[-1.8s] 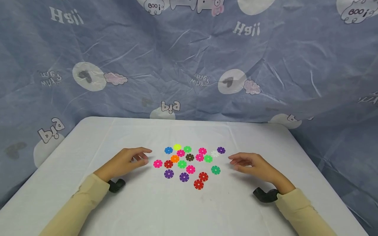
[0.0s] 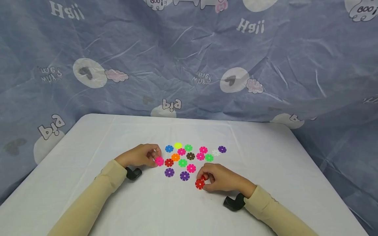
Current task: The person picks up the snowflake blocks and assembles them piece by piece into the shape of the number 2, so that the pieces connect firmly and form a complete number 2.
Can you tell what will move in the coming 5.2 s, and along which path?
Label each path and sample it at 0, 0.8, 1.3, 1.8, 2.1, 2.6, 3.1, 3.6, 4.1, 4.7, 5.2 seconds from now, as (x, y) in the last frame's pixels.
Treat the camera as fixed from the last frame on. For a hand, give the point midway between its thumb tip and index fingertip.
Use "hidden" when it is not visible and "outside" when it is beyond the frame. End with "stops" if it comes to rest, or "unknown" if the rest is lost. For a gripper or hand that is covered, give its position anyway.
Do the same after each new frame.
pink snowflake block: (159, 161) (176, 161) (185, 163) (187, 165) (187, 165) (188, 164) (188, 161) (186, 165) (181, 161) (178, 154) (173, 156)
red snowflake block: (200, 184) (200, 172) (198, 163) (196, 165) (196, 164) (196, 163) (196, 158) (193, 162) (188, 159) (186, 157) (182, 155)
red snowflake block: (204, 176) (204, 176) (204, 176) (204, 176) (204, 176) (204, 176) (204, 176) (204, 176) (204, 176) (205, 174) (201, 164)
left hand: (162, 162) (181, 162) (189, 164) (190, 165) (190, 167) (192, 166) (192, 163) (194, 162) (190, 160) (189, 159) (187, 156)
right hand: (205, 185) (205, 173) (203, 165) (202, 167) (201, 168) (201, 167) (203, 161) (200, 166) (203, 166) (207, 175) (205, 164)

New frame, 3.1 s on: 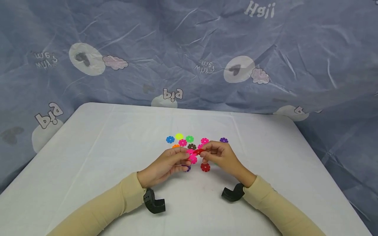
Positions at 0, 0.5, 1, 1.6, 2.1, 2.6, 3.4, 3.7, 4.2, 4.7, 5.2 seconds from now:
pink snowflake block: (190, 155) (188, 158) (183, 155) (179, 147) (175, 149) (175, 149) (174, 148) (174, 148) hidden hidden hidden
red snowflake block: (198, 151) (195, 155) (190, 153) (188, 150) (184, 148) (183, 148) (182, 146) (182, 145) (186, 145) (186, 143) (188, 145)
red snowflake block: (205, 167) (205, 167) (205, 167) (206, 166) (202, 156) (196, 150) (193, 147) (192, 146) (194, 145) stops
left hand: (194, 156) (196, 156) (192, 153) (191, 152) (189, 149) (190, 150) (188, 148) (189, 148) (189, 144) (188, 143) (190, 147)
right hand: (205, 155) (202, 159) (205, 159) (209, 168) (207, 157) (201, 149) (198, 146) (198, 146) (199, 144) stops

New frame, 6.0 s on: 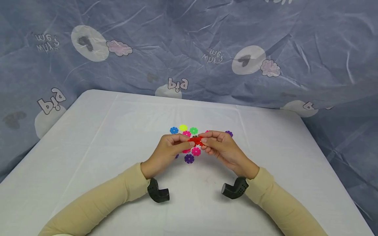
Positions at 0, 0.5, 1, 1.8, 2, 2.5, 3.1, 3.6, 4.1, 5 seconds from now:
pink snowflake block: (186, 151) (188, 144) (184, 145) (176, 145) stops
red snowflake block: (193, 141) (194, 138) (190, 137) (182, 136) (180, 134) (179, 137) (182, 140) stops
red snowflake block: (200, 140) (201, 138) (199, 139) (190, 135) (189, 135) (189, 137) (191, 140) stops
pink snowflake block: (196, 151) (196, 151) (196, 151) (196, 151) (196, 151) (199, 152) (204, 138) (202, 141) stops
left hand: (197, 144) (195, 135) (194, 137) (191, 134) (191, 134) (194, 137) (196, 140) stops
right hand: (205, 140) (207, 137) (205, 137) (204, 146) (201, 151) (205, 150) (210, 142) (209, 145) stops

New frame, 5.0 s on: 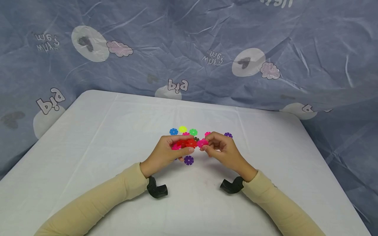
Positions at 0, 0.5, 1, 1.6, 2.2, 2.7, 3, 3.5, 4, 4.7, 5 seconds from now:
pink snowflake block: (177, 147) (178, 148) (178, 150) (177, 153) (175, 154) (174, 155) (173, 156) (170, 155) (171, 155) (171, 158) (171, 158)
red snowflake block: (182, 144) (184, 145) (184, 147) (183, 147) hidden hidden hidden (174, 150) (175, 150) (176, 153) (176, 153)
red snowflake block: (191, 144) (192, 145) (192, 147) (189, 145) (179, 145) (173, 141) (176, 143) (179, 146) (179, 147) stops
pink snowflake block: (202, 144) (201, 146) (202, 148) (199, 145) (196, 146) (191, 142) (190, 141) (188, 140) (187, 140) (189, 143) (190, 143)
purple snowflake block: (188, 160) (188, 160) (188, 160) (188, 160) (188, 160) (188, 160) (192, 162) (195, 153) (199, 147) stops
left hand: (197, 144) (199, 145) (200, 148) (196, 139) (198, 146) (192, 142) (192, 142) (189, 140) (190, 141) (192, 143) (190, 144)
right hand: (208, 148) (206, 151) (207, 153) (204, 150) (202, 148) (194, 161) (196, 164) (200, 152) (203, 145) stops

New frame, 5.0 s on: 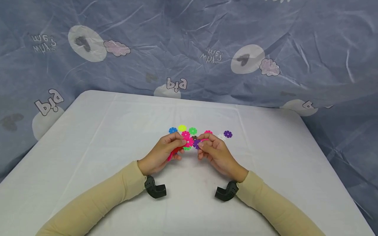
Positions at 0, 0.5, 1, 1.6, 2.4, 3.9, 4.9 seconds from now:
red snowflake block: (180, 149) (180, 149) (181, 150) (179, 147) (172, 146) stops
pink snowflake block: (188, 142) (189, 143) (190, 143) (188, 142) (179, 133) (180, 141) (180, 142)
purple snowflake block: (197, 144) (196, 144) (197, 145) (196, 143) (188, 135) (188, 141) (188, 140)
light green snowflake block: (187, 148) (187, 148) (187, 148) (187, 148) (187, 148) (199, 144) (198, 146)
right hand: (202, 143) (202, 144) (202, 145) (202, 142) (199, 143) (207, 146) (204, 150)

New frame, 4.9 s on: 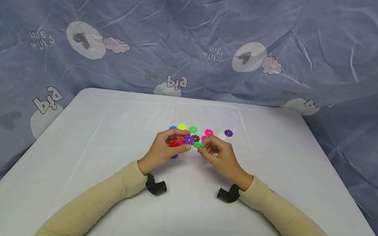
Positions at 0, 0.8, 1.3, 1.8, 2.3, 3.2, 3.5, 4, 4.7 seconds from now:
pink snowflake block: hidden (169, 161) (168, 162) (170, 164) (171, 165) (173, 171) stops
red snowflake block: (173, 144) hidden hidden (175, 147) (175, 152) (173, 159) (170, 156) stops
pink snowflake block: (180, 142) (181, 142) (182, 144) (183, 146) (181, 145) (177, 154) (175, 149) stops
purple snowflake block: (188, 140) (190, 142) (191, 145) (191, 147) (188, 144) hidden hidden hidden hidden
light green snowflake block: (199, 146) (197, 147) (198, 150) (197, 153) (197, 146) (192, 145) (187, 142) stops
teal green snowflake block: hidden hidden hidden hidden hidden hidden (222, 154) (219, 151) (198, 141)
left hand: (194, 140) (195, 143) (196, 146) (196, 149) (192, 138) (194, 145) (189, 142) stops
right hand: (205, 150) (205, 154) (207, 157) (206, 160) (202, 152) (203, 150) (223, 149) (222, 154) (202, 144)

